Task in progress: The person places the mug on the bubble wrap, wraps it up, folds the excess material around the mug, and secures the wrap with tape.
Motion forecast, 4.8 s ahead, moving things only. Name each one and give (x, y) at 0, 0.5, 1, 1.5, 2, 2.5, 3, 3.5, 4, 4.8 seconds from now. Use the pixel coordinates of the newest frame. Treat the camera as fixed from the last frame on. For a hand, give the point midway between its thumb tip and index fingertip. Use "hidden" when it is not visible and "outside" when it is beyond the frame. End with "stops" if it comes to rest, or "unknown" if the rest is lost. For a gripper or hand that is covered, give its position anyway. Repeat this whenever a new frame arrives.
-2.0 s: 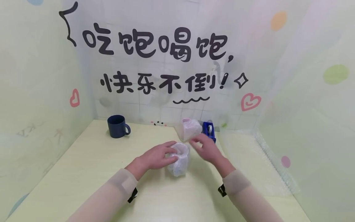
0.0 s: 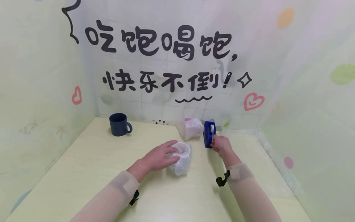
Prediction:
right hand: (209, 138) (211, 141) (208, 148) (209, 167) (207, 144) (205, 142) (203, 145) (203, 145) (203, 148) (208, 146)

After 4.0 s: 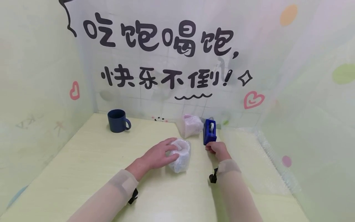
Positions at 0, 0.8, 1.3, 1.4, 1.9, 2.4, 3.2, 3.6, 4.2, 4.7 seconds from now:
right hand: (202, 146) (208, 144) (207, 139) (207, 139) (206, 139) (206, 141) (205, 145) (204, 145) (207, 139) (208, 141)

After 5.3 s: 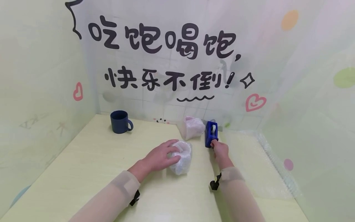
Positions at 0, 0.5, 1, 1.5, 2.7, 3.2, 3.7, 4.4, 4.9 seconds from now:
strip of clear tape: hidden hidden (213, 141) (211, 140) (187, 133) (185, 134) (183, 140) (186, 141) hidden
left hand: (174, 154) (175, 155) (175, 155) (174, 154) (178, 158) (176, 163) (176, 163) (176, 164) (177, 161)
right hand: (207, 142) (207, 145) (207, 135) (206, 132) (180, 122) (179, 125) (177, 134) (180, 136) (179, 140)

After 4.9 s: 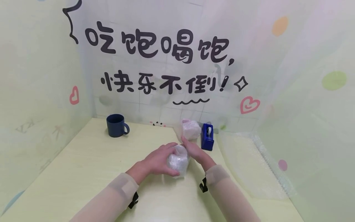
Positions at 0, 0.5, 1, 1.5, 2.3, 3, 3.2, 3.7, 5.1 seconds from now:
white bubble-wrapped mug: (178, 161) (178, 160) (177, 161) (175, 160) (173, 159) (167, 132) (167, 129) stops
left hand: (174, 163) (175, 159) (175, 155) (166, 156) (159, 157) (155, 135) (157, 132) (155, 135) (150, 158)
right hand: (175, 142) (177, 138) (186, 140) (178, 164) (181, 159) (169, 136) (169, 134) (173, 136) (236, 171)

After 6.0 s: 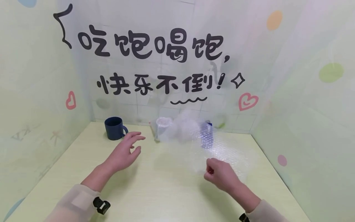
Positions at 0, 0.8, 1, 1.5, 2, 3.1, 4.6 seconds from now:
dark blue mug: (114, 128) (114, 128) (114, 128) (114, 128) (114, 128) (114, 128) (125, 125)
clear bubble wrap sheet: (208, 151) (169, 177) stops
left hand: (138, 142) (141, 176) (140, 177) (140, 178) (141, 178) (102, 124) (120, 123)
right hand: (205, 173) (184, 190) (188, 180) (193, 176) (190, 174) (186, 180) (186, 179)

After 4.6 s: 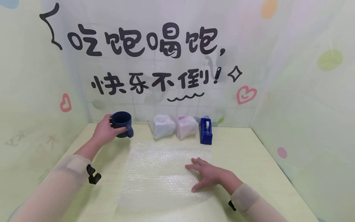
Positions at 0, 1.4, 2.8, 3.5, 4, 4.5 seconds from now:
dark blue mug: (121, 125) (175, 162) stops
clear bubble wrap sheet: (168, 174) (168, 174) (171, 177) (164, 178) stops
left hand: (116, 123) (169, 160) (168, 164) (169, 163) (167, 164) (127, 142)
right hand: (185, 177) (183, 179) (202, 151) (174, 158) (175, 161) (176, 161)

